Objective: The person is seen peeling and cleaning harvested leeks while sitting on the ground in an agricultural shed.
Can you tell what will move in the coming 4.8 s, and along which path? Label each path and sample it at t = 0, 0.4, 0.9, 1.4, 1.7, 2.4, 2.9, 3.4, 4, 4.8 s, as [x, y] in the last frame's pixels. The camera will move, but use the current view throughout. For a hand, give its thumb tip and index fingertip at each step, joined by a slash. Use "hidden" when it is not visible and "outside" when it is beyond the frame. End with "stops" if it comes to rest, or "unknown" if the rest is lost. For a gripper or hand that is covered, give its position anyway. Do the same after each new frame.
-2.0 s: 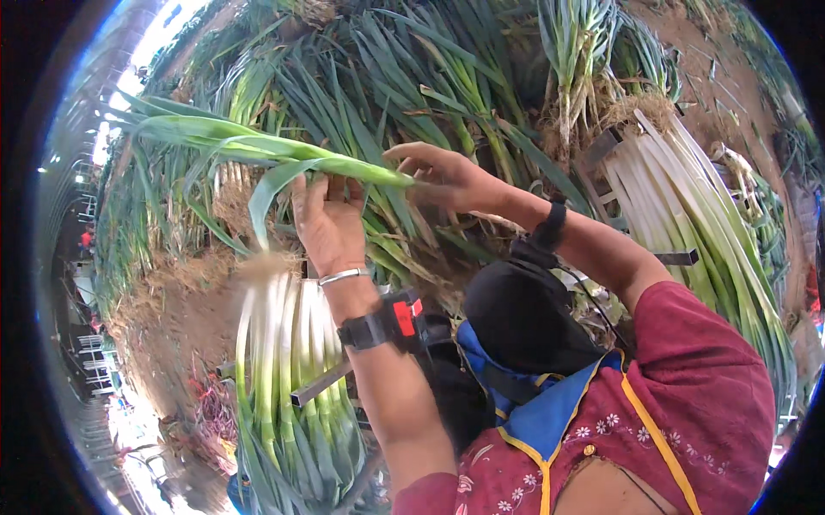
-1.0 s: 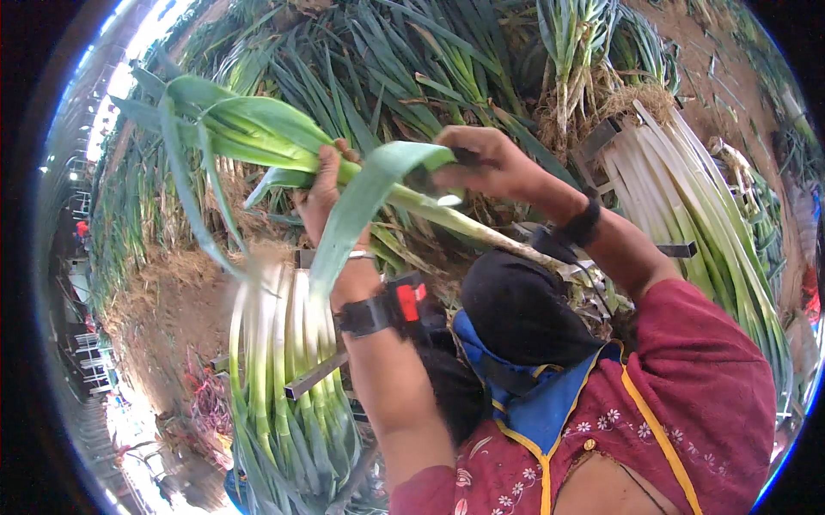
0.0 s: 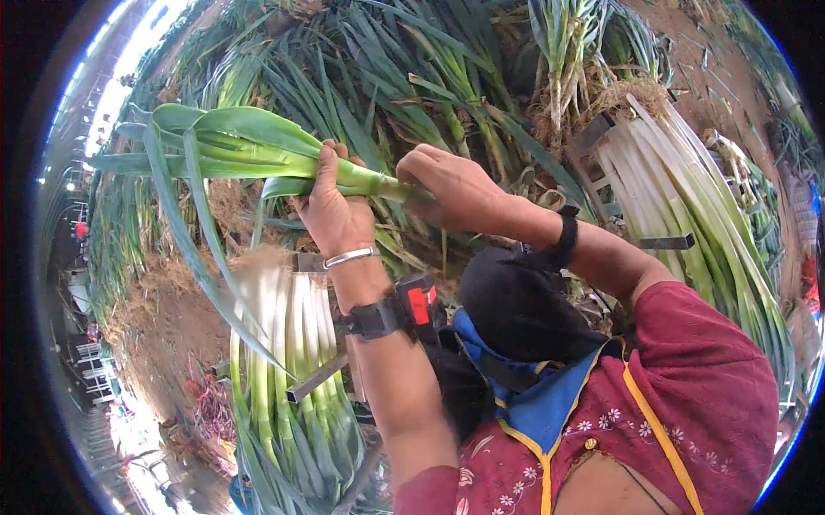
leek with long drooping leaves: [351, 179] [343, 185] [326, 198] [291, 227] [295, 216] [303, 218] [321, 215] [281, 228] [272, 241] [221, 391]
long green outer leek leaf: [554, 144] [501, 174] [442, 209] stops
left hand: [328, 150]/[310, 145] [315, 162]/[286, 171] [267, 204]/[265, 204] [242, 227]/[246, 226] [240, 222]/[241, 224] [235, 254]/[242, 246] [265, 223]/[267, 220] [220, 251]/[222, 243] [226, 250]/[225, 242] [203, 436]/[202, 427]
right hand: [412, 208]/[408, 178] [406, 203]/[402, 192] [471, 215]/[468, 204] [550, 211]/[552, 198] [447, 189]/[441, 181] [520, 125]/[517, 110] [535, 118]/[531, 114] [559, 203]/[555, 198] [425, 180]/[402, 163] [521, 210]/[519, 200]

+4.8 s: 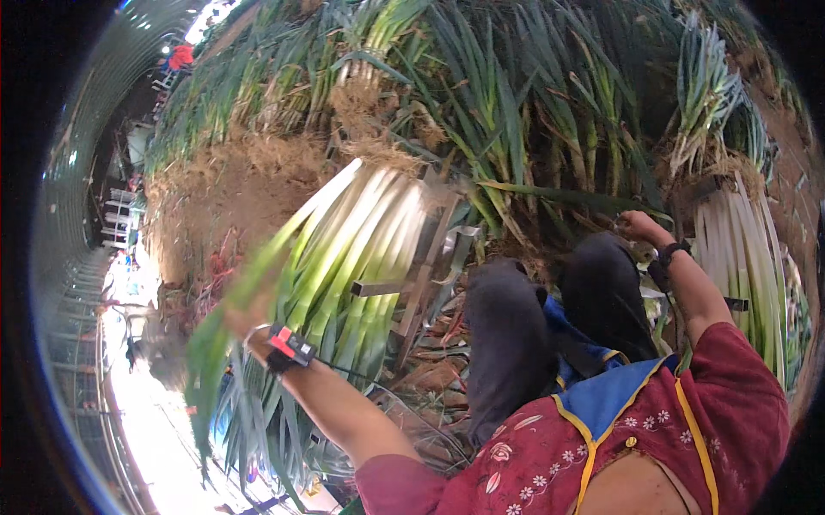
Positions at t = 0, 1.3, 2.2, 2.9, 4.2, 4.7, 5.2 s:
leek with thick outer layers: hidden [554, 134] [549, 58] [423, 76] [437, 100] [387, 119] [459, 83]
left hand: [219, 295]/[222, 287] [524, 135]/[525, 125] [536, 93]/[533, 82] [515, 104]/[493, 94] [485, 108]/[470, 97] [434, 113]/[415, 110] [516, 109]/[492, 93]
right hand: [620, 229]/[620, 220] [556, 177]/[558, 177] [577, 164]/[561, 145] [534, 156]/[527, 120] [588, 143]/[575, 148] [633, 239]/[633, 220] [527, 137]/[520, 115]

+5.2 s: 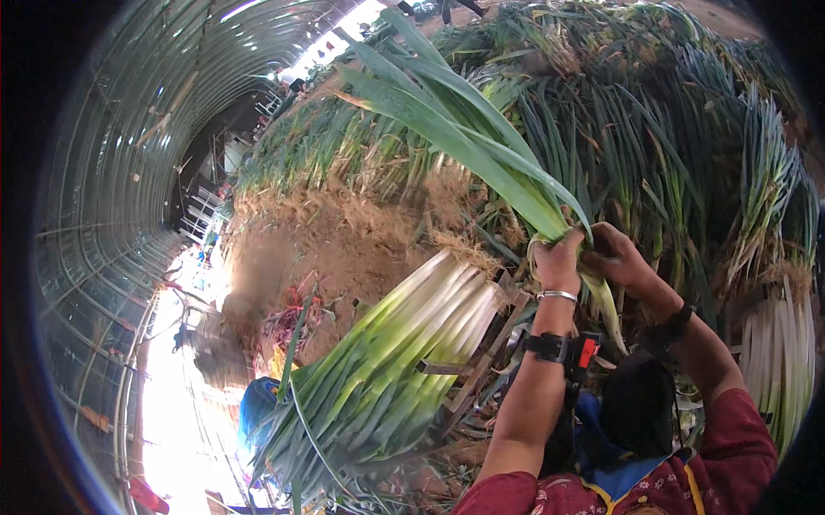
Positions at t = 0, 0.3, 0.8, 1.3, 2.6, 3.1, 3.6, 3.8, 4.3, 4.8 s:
leek with thick outer layers: [531, 206] [530, 220] [553, 223] [564, 222] [572, 251] [580, 231] [583, 225] [560, 226] [557, 229] [529, 271]
pale outer leek sheath: hidden hidden hidden hidden hidden hidden [610, 246] [600, 252] [615, 244] [687, 253]
left hand: [577, 234]/[559, 216] [568, 231]/[546, 219] [584, 238]/[562, 222] [604, 243]/[585, 218] [563, 218]/[554, 212] [572, 219]/[578, 212] [595, 249]/[576, 203] [593, 250]/[573, 204] [555, 215]/[553, 202] [446, 220]/[463, 219]
right hand: [583, 261]/[580, 239] [583, 263]/[582, 243] [603, 269]/[603, 251] [621, 280]/[624, 271] [634, 283]/[636, 255] [606, 274]/[611, 249] [617, 271]/[614, 256] [619, 273]/[614, 261] [638, 263]/[631, 255] [701, 251]/[690, 249]

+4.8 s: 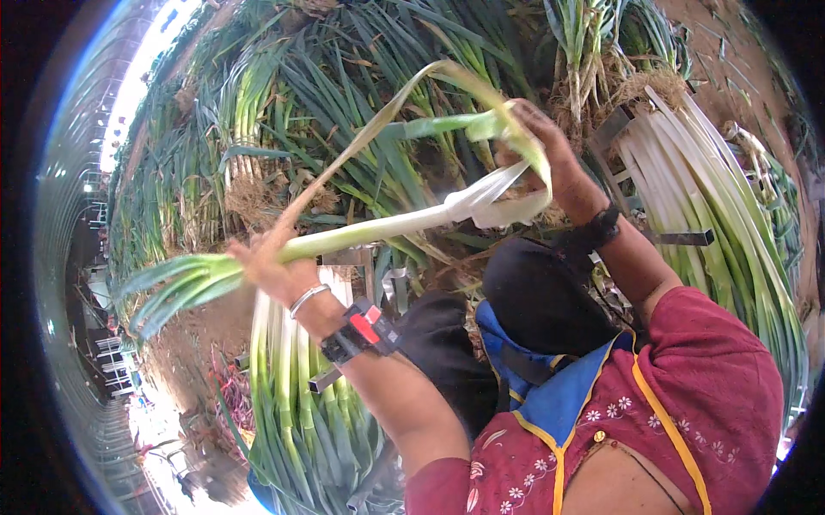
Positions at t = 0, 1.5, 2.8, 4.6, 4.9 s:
leek with thick outer layers: [335, 239] [261, 357] [270, 310] [293, 355] [296, 367]
left hand: [226, 252]/[242, 237] [215, 417]/[187, 439] [160, 307]/[170, 315] [217, 420]/[221, 404] [217, 443]/[221, 416]
right hand: [521, 108]/[505, 113] [461, 199]/[444, 174] [538, 275]/[514, 271] [403, 240]/[380, 213] [409, 262]/[373, 226]

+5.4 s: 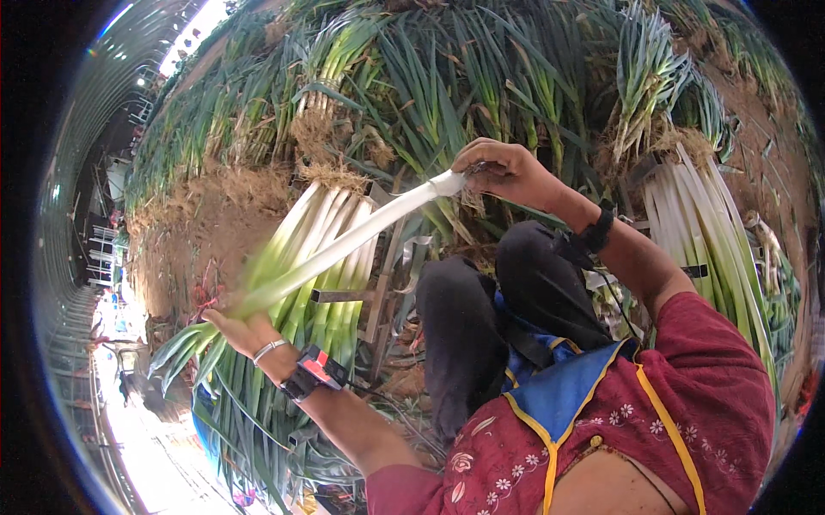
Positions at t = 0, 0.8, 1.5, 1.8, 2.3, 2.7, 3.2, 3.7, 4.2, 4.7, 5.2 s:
leek with thick outer layers: [322, 260] [332, 281] [326, 289] [324, 290] [338, 294] [358, 300] [355, 307] [345, 309] [345, 304] [327, 298] [327, 296]
left hand: [201, 313]/[219, 299] [212, 308]/[230, 302] [226, 301]/[247, 302] [240, 290]/[259, 291] [235, 300]/[252, 307] [235, 305]/[251, 310] [240, 311]/[256, 318] [239, 311]/[255, 322] [234, 283]/[244, 291] [209, 309]/[226, 310] [194, 310]/[213, 309]
right hand: [468, 182]/[458, 170] [483, 234]/[469, 210] [475, 229]/[474, 218] [450, 241]/[452, 233] [490, 252]/[470, 226] [483, 257]/[469, 251] [467, 279]/[458, 278] [467, 254]/[454, 262] [515, 279]/[496, 285] [547, 190]/[539, 168] [432, 256]/[431, 250]

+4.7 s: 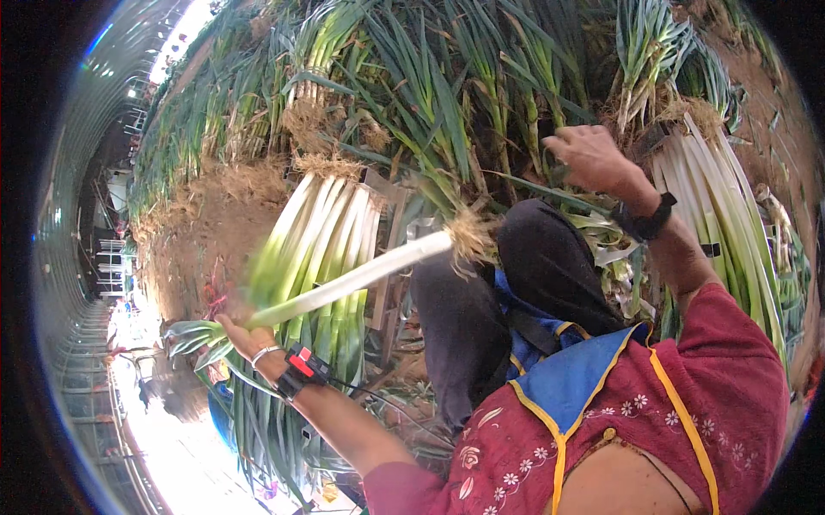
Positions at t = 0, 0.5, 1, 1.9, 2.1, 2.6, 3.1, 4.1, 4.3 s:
leek with thick outer layers: [329, 292] [321, 296] [314, 306] [298, 324] [291, 333] [288, 341] [282, 351] [249, 379] [252, 386]
left hand: [214, 316]/[229, 315] [196, 321]/[214, 317] [186, 349]/[192, 328] [178, 372]/[184, 346] [176, 384]/[178, 352] [177, 400]/[170, 369] [172, 428]/[166, 391] [187, 438]/[164, 400] [189, 443]/[172, 406]
right hand: [544, 170]/[534, 146] [424, 248]/[423, 241] [439, 203]/[440, 213] [447, 275]/[439, 264] [449, 279]/[439, 266] [444, 289]/[430, 273] [444, 284]/[435, 272] [449, 264]/[444, 256] [446, 235]/[444, 230]

